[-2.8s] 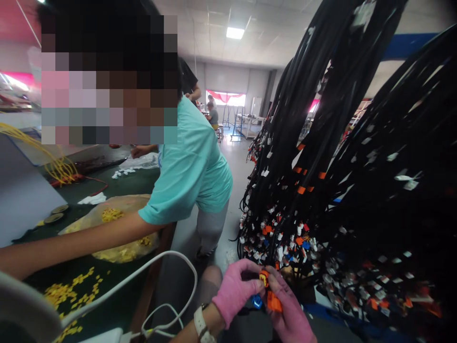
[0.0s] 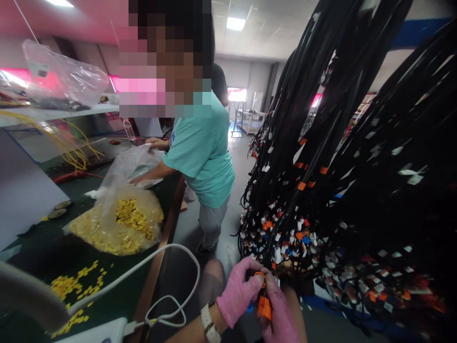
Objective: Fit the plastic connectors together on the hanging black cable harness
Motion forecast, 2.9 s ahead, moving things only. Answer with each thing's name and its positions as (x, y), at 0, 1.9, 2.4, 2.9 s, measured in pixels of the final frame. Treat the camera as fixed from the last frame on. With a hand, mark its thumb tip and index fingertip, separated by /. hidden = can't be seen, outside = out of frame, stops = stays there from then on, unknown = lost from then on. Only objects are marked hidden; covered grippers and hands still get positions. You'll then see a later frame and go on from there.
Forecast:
left hand: (263, 279)/(264, 274) (247, 251)/(254, 250) (276, 254)/(282, 240) (271, 245)/(276, 245)

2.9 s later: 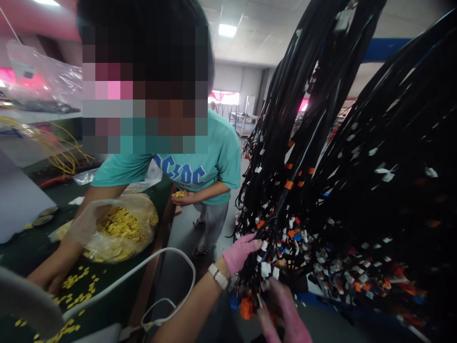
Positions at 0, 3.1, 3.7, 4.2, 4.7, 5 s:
black cable harness with connectors: (278, 214) (284, 217) (279, 215) (298, 220) (311, 208) (307, 206)
left hand: (264, 241)/(268, 242) (265, 267)/(265, 262) (270, 251)/(269, 246) (297, 278)/(289, 248) (282, 221)/(286, 214) (284, 210)/(284, 199)

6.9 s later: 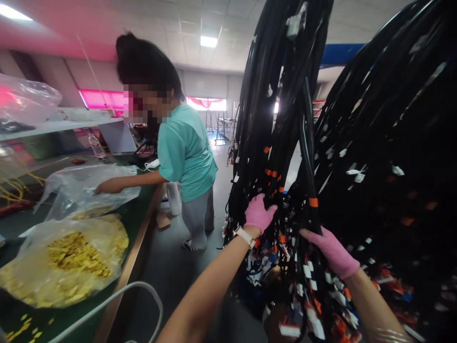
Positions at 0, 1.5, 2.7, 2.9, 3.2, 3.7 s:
black cable harness with connectors: (315, 227) (292, 207) hidden hidden hidden hidden
right hand: (300, 229)/(298, 226) (280, 209)/(292, 208) (252, 250)/(247, 245) (254, 260)/(252, 250) (259, 264)/(249, 259) (255, 276)/(250, 268)

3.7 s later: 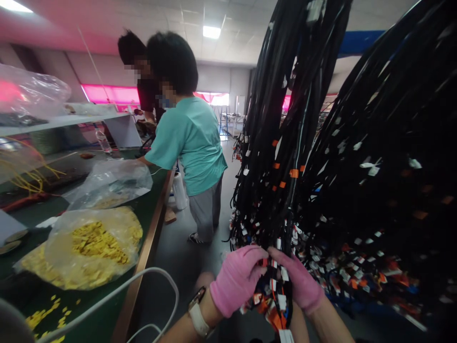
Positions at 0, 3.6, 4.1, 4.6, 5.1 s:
left hand: (263, 266)/(271, 258) (254, 265)/(260, 267) (253, 265)/(259, 267) (253, 264)/(258, 269) (249, 260)/(255, 263)
right hand: (270, 264)/(264, 257) (266, 254)/(259, 253) (265, 255)/(260, 250) stops

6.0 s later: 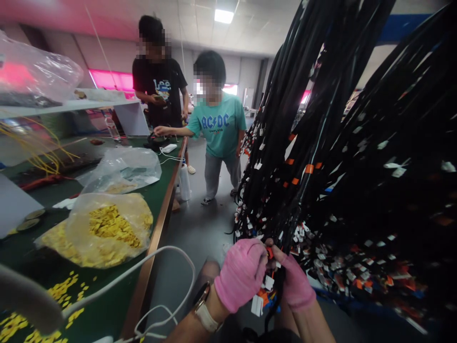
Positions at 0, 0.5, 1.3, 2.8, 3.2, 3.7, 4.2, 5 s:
black cable harness with connectors: (298, 205) (297, 205) (298, 205) (296, 204) (296, 205) (298, 205) (301, 208) (305, 210)
left hand: (264, 256)/(268, 258) (265, 255)/(266, 261) (260, 255)/(261, 261) (261, 257)/(266, 255) (253, 237)/(256, 236) (258, 255)/(260, 248) (257, 265)/(269, 242) (255, 260)/(256, 264)
right hand: (273, 247)/(268, 244) (272, 247)/(267, 245) (271, 249)/(266, 246) (274, 253)/(267, 251) (278, 244)/(264, 249) (281, 254)/(273, 250) (284, 261)/(277, 251) (293, 274)/(284, 262)

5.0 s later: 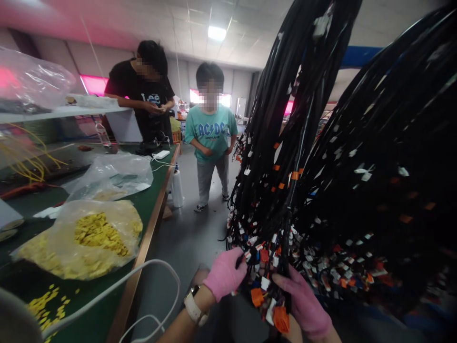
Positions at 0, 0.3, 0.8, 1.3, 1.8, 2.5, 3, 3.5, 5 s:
black cable harness with connectors: (288, 212) (289, 212) (279, 210) (277, 211) (277, 209) (289, 211) stops
left hand: (243, 262)/(245, 266) (240, 252)/(241, 249) (255, 288)/(258, 281) unknown
right hand: (277, 273)/(269, 262) (281, 273)/(273, 262) (270, 282)/(265, 263) (271, 283)/(266, 275) (276, 265)/(267, 256) (280, 275)/(277, 275) (277, 278)/(271, 279) (280, 276)/(276, 278) (278, 276)/(276, 276)

